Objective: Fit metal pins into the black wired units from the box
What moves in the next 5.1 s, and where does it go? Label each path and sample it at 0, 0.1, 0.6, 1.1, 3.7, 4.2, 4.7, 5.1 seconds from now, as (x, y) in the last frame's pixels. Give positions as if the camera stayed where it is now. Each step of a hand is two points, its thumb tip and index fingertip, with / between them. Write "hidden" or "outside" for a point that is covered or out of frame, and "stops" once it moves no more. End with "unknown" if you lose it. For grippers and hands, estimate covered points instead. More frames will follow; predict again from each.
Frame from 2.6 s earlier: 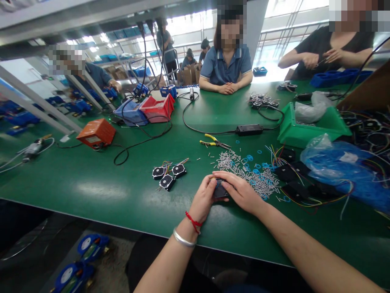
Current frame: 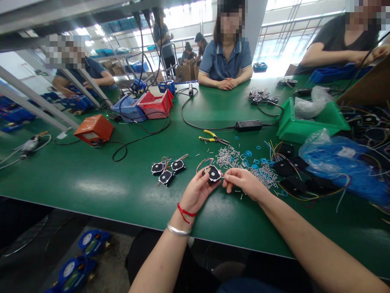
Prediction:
black wired unit: (214, 173) (216, 175) (204, 169) (209, 171) (205, 173) (203, 173) (200, 176) (205, 178)
left hand: (209, 175)/(214, 169) (211, 176)/(214, 168) (198, 169)/(201, 166) (210, 176)/(204, 168) (202, 177)/(199, 170) (202, 176)/(200, 170) (195, 173)/(203, 171) (200, 172)/(211, 173)
right hand: (225, 176)/(225, 182) (225, 176)/(226, 183) (222, 176)/(222, 176) (221, 177)/(219, 177) unknown

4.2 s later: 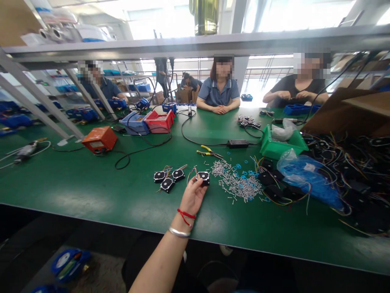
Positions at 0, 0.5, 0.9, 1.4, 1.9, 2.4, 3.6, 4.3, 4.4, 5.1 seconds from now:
black wired unit: (203, 177) (200, 181) (204, 183) (209, 184) (210, 185) (202, 182) (216, 191) (197, 176) (191, 178) (175, 168)
left hand: (202, 180)/(200, 176) (196, 177)/(202, 177) (200, 177)/(209, 178) (206, 179)/(214, 181) (206, 179)/(214, 181) (200, 178)/(208, 179) (216, 185)/(221, 183) (200, 182)/(200, 184) (199, 188)/(195, 195) (201, 190)/(198, 194)

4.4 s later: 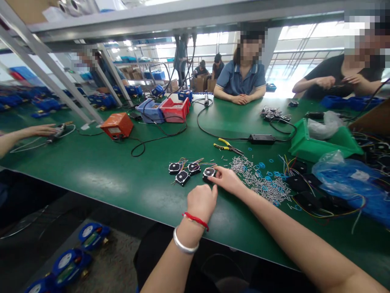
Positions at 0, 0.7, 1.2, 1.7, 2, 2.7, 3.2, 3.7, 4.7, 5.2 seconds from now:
black wired unit: (209, 173) (190, 161) stops
black wired unit: hidden hidden (297, 181) (237, 186) (220, 178) (229, 184) (228, 180) (233, 184) (228, 180) (236, 181)
left hand: (220, 186)/(214, 193) (223, 189)/(217, 192) (230, 188)/(229, 192) (235, 182)/(237, 180) (220, 176)/(220, 175) (228, 180)/(228, 178) (223, 178)/(224, 177) (230, 180)/(231, 179) (231, 181)/(225, 173) (231, 180)/(230, 175)
right hand: (210, 177)/(212, 172) (287, 176)/(294, 170) (295, 184)/(297, 175) (237, 188)/(233, 172) (246, 166)/(247, 166) (235, 183)/(231, 185) (237, 184)/(234, 185) (238, 182)/(235, 182) (233, 188)/(230, 174) (241, 176)/(229, 173)

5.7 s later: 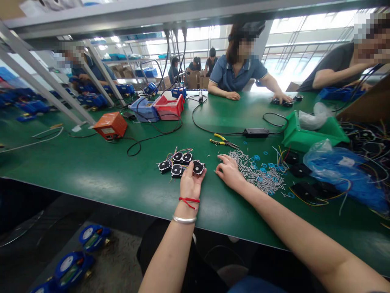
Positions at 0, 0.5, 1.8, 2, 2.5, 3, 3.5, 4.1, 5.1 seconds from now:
black wired unit: (197, 167) (207, 166) (199, 164) (200, 164) (197, 166) (196, 168) (200, 170) (194, 167) (210, 172)
metal pin: hidden hidden hidden hidden (213, 155) (207, 153) (205, 162) hidden hidden
left hand: (193, 163)/(195, 163) (202, 165)/(205, 164) (199, 164)/(197, 163) (201, 165)/(198, 164) (195, 165)/(196, 163) (191, 164)/(200, 165) (195, 164)/(206, 165) (188, 163)/(197, 163) (205, 164)/(211, 165)
right hand: (217, 172)/(219, 172) (220, 166)/(218, 166) (209, 168)/(209, 169) (207, 170)/(208, 171) (213, 156)/(217, 159) (209, 154)/(208, 155) (208, 163)/(207, 165) (208, 157)/(209, 158) (212, 162)/(211, 165)

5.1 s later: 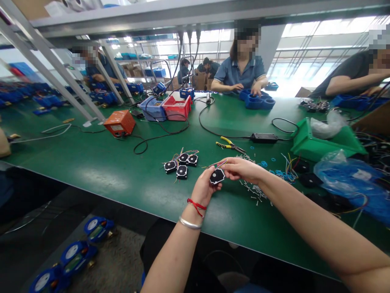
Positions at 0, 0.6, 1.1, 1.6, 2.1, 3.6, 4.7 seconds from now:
black wired unit: (193, 160) (193, 160) (201, 152) hidden hidden hidden hidden
black wired unit: (170, 166) (170, 166) (179, 156) (208, 119) hidden hidden hidden
black wired unit: (183, 158) (183, 158) (192, 150) hidden hidden hidden hidden
black wired unit: (217, 177) (205, 164) (209, 157) (226, 122) hidden hidden hidden
black wired unit: hidden hidden hidden hidden hidden (241, 172) (250, 180)
black power adapter with cable: (264, 138) (264, 138) (268, 131) (282, 117) (279, 125) (271, 138) (271, 138)
left hand: (213, 168)/(219, 170) (199, 170)/(188, 160) (210, 162)/(202, 148) (230, 124)/(224, 118) unknown
right hand: (220, 166)/(218, 169) (205, 170)/(207, 159) (236, 132)/(237, 133) (254, 110)/(251, 112) (245, 121)/(242, 122) (258, 173)/(256, 160) (251, 178)/(250, 179)

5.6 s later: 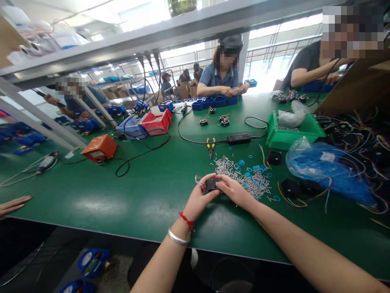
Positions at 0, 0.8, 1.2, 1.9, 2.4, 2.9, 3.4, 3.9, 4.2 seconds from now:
black wired unit: (212, 186) (206, 178) (206, 182) (209, 189) (209, 189) (204, 181) (208, 182) stops
left hand: (219, 192)/(215, 176) (203, 181)/(204, 176) (201, 182)/(206, 180) (205, 184)/(216, 184) (205, 184)/(216, 184) (203, 184)/(201, 177) (207, 186)/(205, 178) (208, 188)/(207, 179) (208, 186)/(208, 179)
right hand: (218, 181)/(214, 180) (225, 180)/(225, 179) (225, 180)/(224, 182) (220, 181)/(217, 180) (220, 184)/(215, 184) (222, 185)/(223, 186) (223, 180)/(223, 181) (220, 183)/(219, 185) (222, 178)/(221, 179)

